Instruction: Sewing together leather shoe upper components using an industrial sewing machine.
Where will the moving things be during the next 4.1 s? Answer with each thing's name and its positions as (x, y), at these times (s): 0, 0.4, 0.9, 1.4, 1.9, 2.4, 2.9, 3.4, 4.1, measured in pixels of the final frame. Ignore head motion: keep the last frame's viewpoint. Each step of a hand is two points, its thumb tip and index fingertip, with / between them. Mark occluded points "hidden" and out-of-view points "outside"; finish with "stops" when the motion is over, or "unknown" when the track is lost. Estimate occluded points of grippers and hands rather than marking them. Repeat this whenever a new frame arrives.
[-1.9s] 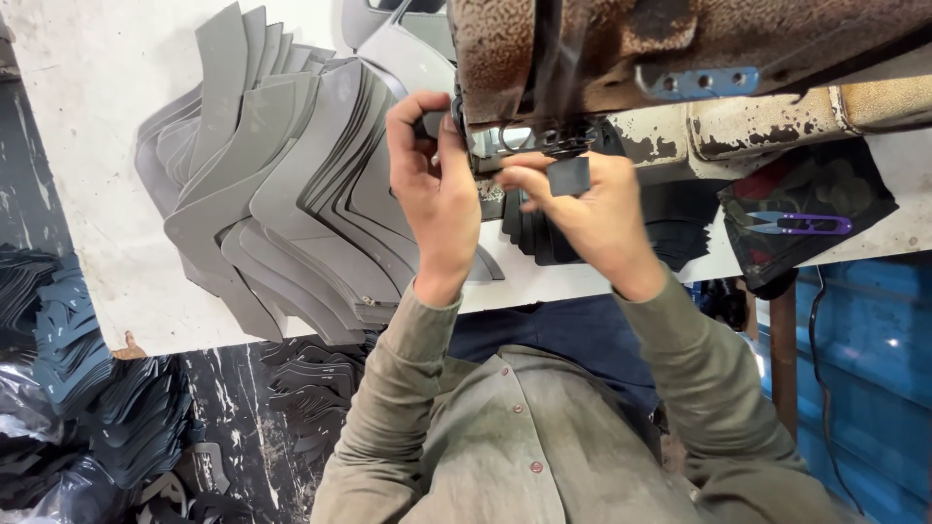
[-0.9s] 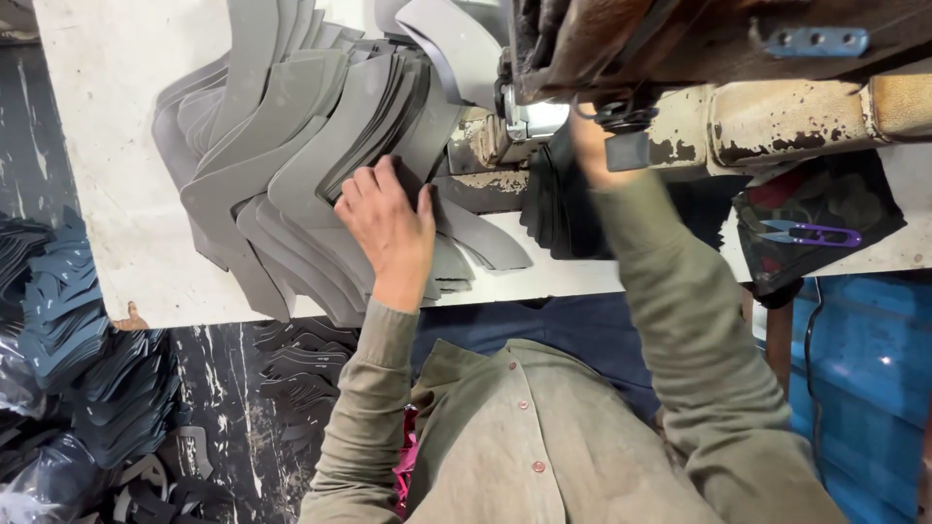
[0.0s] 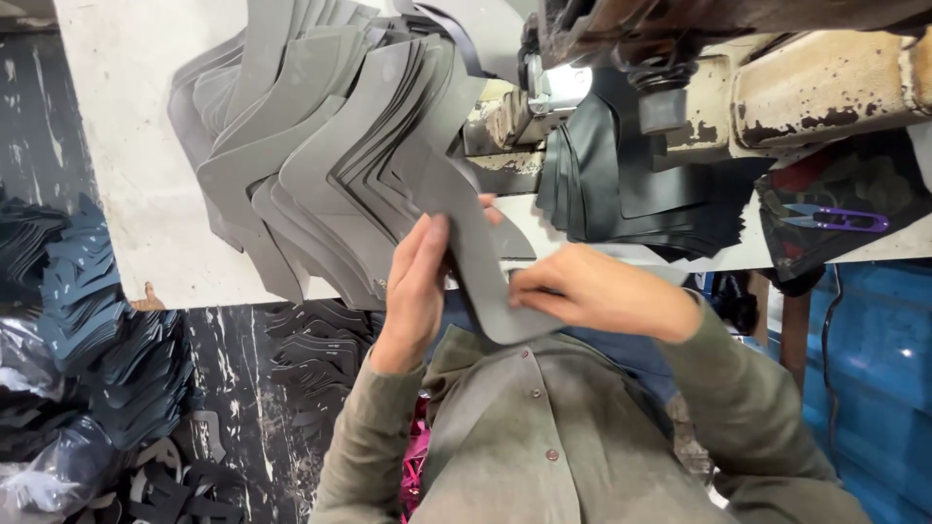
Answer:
grey curved leather piece: (469, 247) (513, 234) (499, 206) (502, 194) (508, 149) (529, 135) (530, 142) (509, 126) (451, 7)
black leather piece: hidden hidden hidden (479, 129) (465, 62) (477, 54) (482, 52) (485, 50) hidden
left hand: (441, 219)/(482, 209) (518, 183)/(532, 125) (504, 146)/(512, 104) (521, 136)/(510, 74) (507, 138)/(491, 82) (522, 159)/(502, 119) (512, 85)/(512, 42) (509, 160)/(505, 108) (494, 65)/(484, 46)
right hand: (518, 296)/(512, 289) (515, 305)/(512, 299) (488, 283)/(488, 285) (511, 252)/(507, 249) (536, 206)/(534, 203) (571, 128)/(582, 114) (544, 169)/(542, 170) (539, 164)/(531, 169) (553, 139)/(543, 140)

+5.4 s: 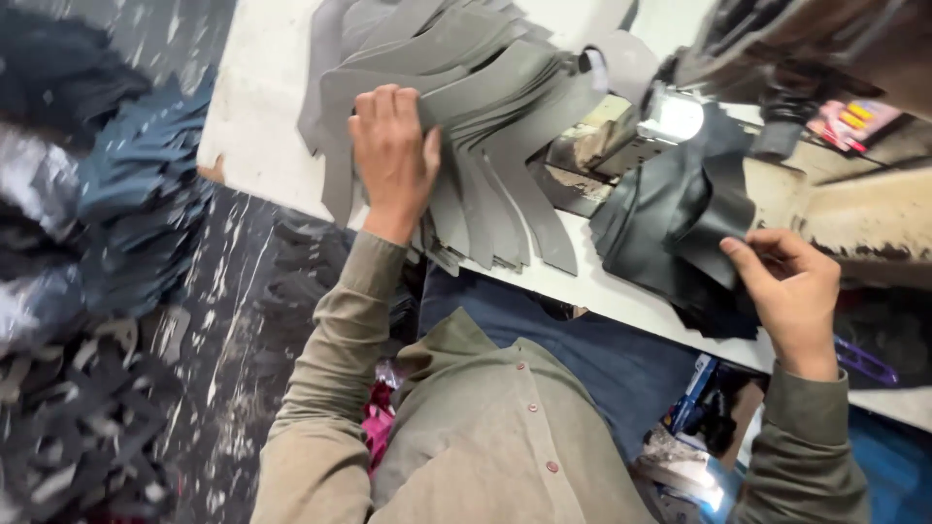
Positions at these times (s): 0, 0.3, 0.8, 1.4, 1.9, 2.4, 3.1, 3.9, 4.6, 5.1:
grey curved leather piece: (451, 105) (468, 96) (615, 157) (611, 192) (628, 147) (628, 134) (672, 97) (694, 93) (667, 82) (687, 25)
black leather piece: (714, 211) (702, 283) (533, 195) (561, 271) (609, 110) (554, 186) (651, 60) (673, 26) (660, 25) hidden
left hand: (433, 132)/(414, 95) (441, 111)/(432, 100) (533, 229)/(542, 213) (629, 114)/(663, 100) (652, 96)/(674, 75) (674, 84)/(684, 35) (665, 123)/(670, 67) (685, 31)/outside (657, 94)/(671, 51) (674, 53)/(681, 31)
right hand: (723, 247)/(735, 250) (729, 295)/(725, 292) (557, 237)/(555, 229) (600, 265)/(594, 265) (574, 219)/(570, 221) (600, 201)/(599, 198) (685, 135)/(678, 134) (701, 118)/(699, 115) (675, 122)/(661, 125) (691, 92)/(673, 96)

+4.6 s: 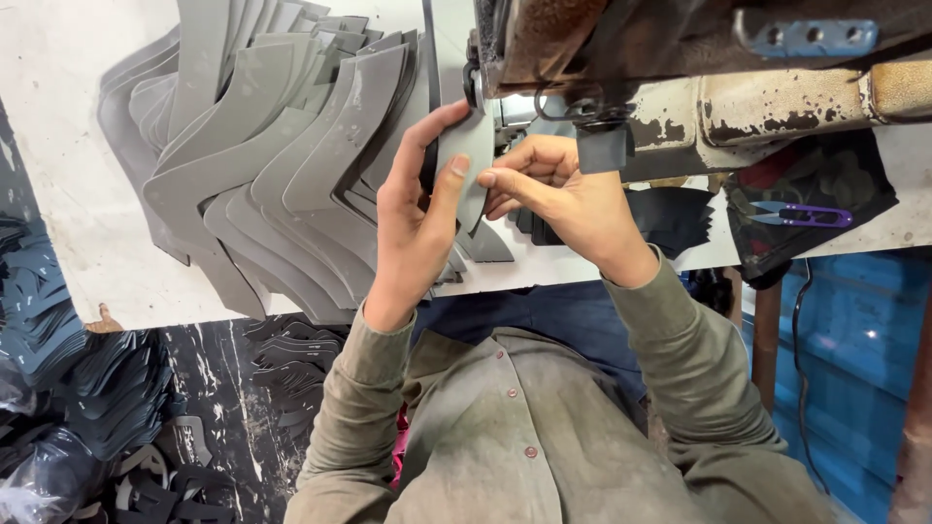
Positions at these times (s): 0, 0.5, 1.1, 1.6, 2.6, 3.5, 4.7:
grey curved leather piece: (466, 146) (455, 80) (454, 40) (450, 80) (450, 80) (450, 80) hidden
grey curved leather piece: hidden hidden hidden hidden (407, 221) (478, 223) (466, 231)
black leather piece: (670, 215) (670, 215) (670, 215) (572, 214) (480, 239) (435, 210) (434, 293)
left hand: (462, 160)/(455, 107) (459, 109)/(456, 81) (432, 82)/(447, 42) (376, 201)/(392, 195) (365, 263)/(373, 253) (470, 195)/(474, 150) (485, 138)/(469, 93)
right hand: (498, 175)/(488, 178) (496, 142)/(484, 147) (561, 210)/(598, 177) (571, 207)/(596, 189) (480, 257)/(478, 252) (466, 298)/(461, 297) (487, 260)/(480, 251)

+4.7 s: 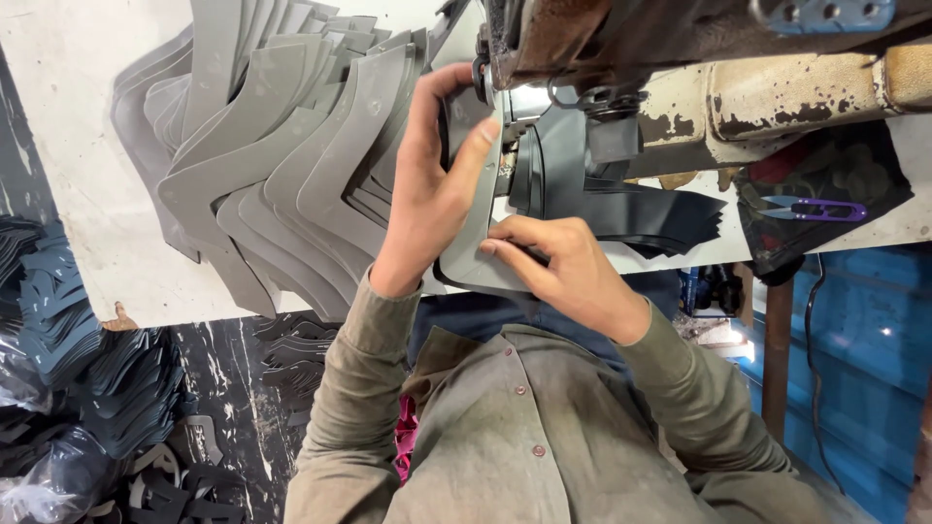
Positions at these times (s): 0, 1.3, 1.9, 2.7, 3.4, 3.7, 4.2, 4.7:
grey curved leather piece: (473, 218) (488, 152) (488, 170) (474, 118) (439, 36) (425, 29) (354, 140) hidden
black leather piece: (440, 274) (454, 181) (439, 66) hidden hidden hidden (281, 58) hidden
black leather piece: (590, 204) (590, 204) (590, 204) (590, 204) (590, 204) (590, 204) (626, 171) (539, 243)
left hand: (492, 126)/(476, 80) (488, 163)/(464, 114) (475, 144)/(461, 88) (470, 117)/(460, 93) (406, 69)/(423, 62) (472, 38)/(491, 22) (392, 136)/(383, 111) (333, 211)/(325, 200)
right hand: (494, 248)/(487, 240) (544, 142)/(557, 131) (515, 186)/(506, 189) (534, 163)/(519, 161) (559, 159)/(551, 116) (581, 183)/(598, 141) (633, 168)/(642, 171) (569, 235)/(564, 231)

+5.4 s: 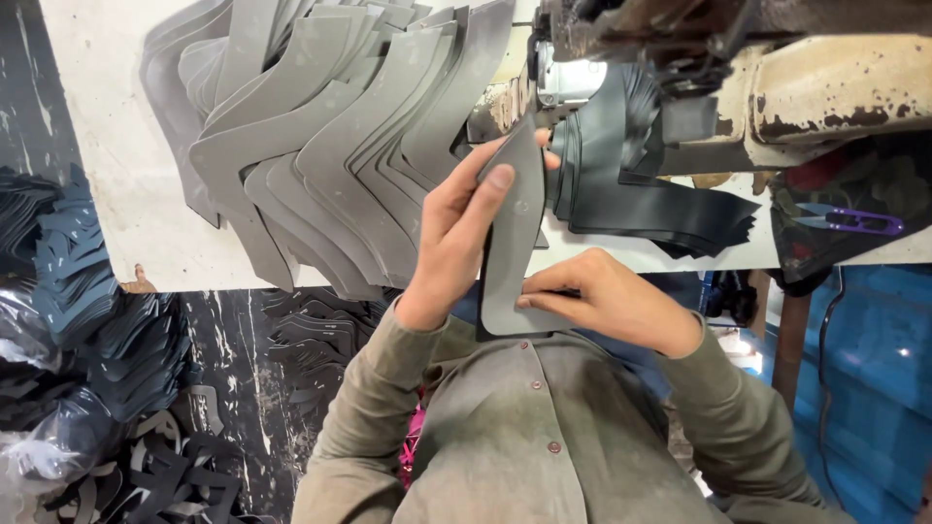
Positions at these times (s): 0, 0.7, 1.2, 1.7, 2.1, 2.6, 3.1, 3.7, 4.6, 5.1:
grey curved leather piece: (513, 240) (509, 199) (511, 202) (520, 181) (530, 152) (547, 122) (536, 141) (524, 130) (498, 9) (503, 33)
black leather piece: (485, 323) (485, 135) (497, 123) (502, 121) (501, 144) (502, 129) (502, 83) (501, 27) hidden hidden
left hand: (500, 172)/(529, 136) (517, 121)/(523, 90) (535, 130)/(529, 61) (539, 126)/(526, 56) (536, 146)/(516, 87) (533, 133)/(514, 85) (520, 77)/(519, 34) (518, 119)/(515, 69) (517, 30)/outside (344, 184)/(311, 164)
right hand: (527, 306)/(515, 293) (493, 276)/(488, 275) (515, 258)/(514, 257) (541, 228)/(535, 223) (562, 183)/(554, 179) (599, 109)/(624, 89) (551, 165)/(548, 168) (548, 162)/(535, 165) (596, 151)/(589, 136) (662, 167)/(667, 170)

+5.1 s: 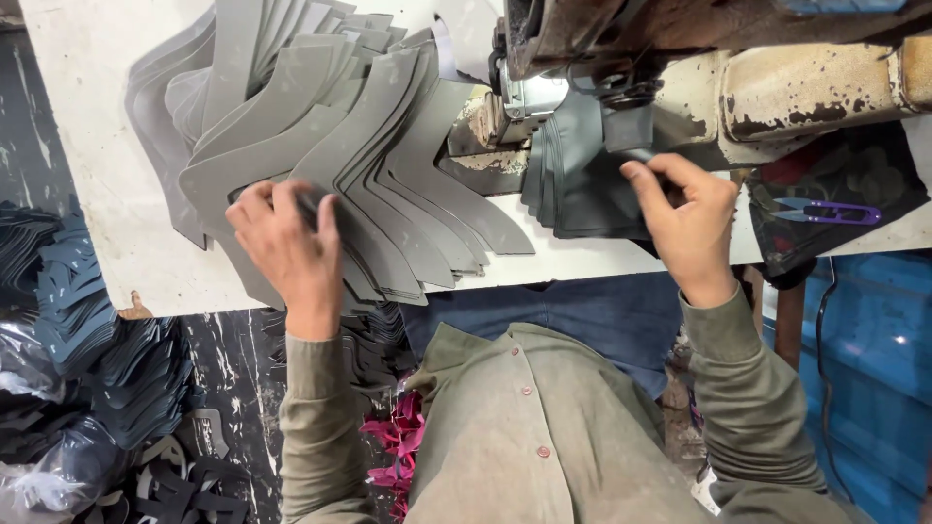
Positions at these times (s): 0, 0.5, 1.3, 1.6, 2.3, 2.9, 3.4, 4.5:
grey curved leather piece: (313, 172) (328, 178) (463, 172) (486, 265) (482, 222) (473, 237) (474, 221) (504, 165)
black leather piece: (600, 196) (559, 202) (497, 202) (476, 357) (454, 164) (460, 145) (435, 277) (468, 199)
left hand: (331, 202)/(299, 185) (312, 193)/(300, 193) (450, 256)/(459, 245) (465, 195)/(497, 170) (494, 148)/(497, 120) (498, 151)/(491, 63) (498, 153)/(492, 80) (506, 186)/(484, 142)
right hand: (632, 168)/(638, 171) (566, 217)/(561, 218) (480, 261)/(475, 252) (518, 323)/(514, 319) (471, 296)/(471, 294) (488, 281)/(479, 282) (485, 264)/(485, 261) (550, 166)/(546, 155)

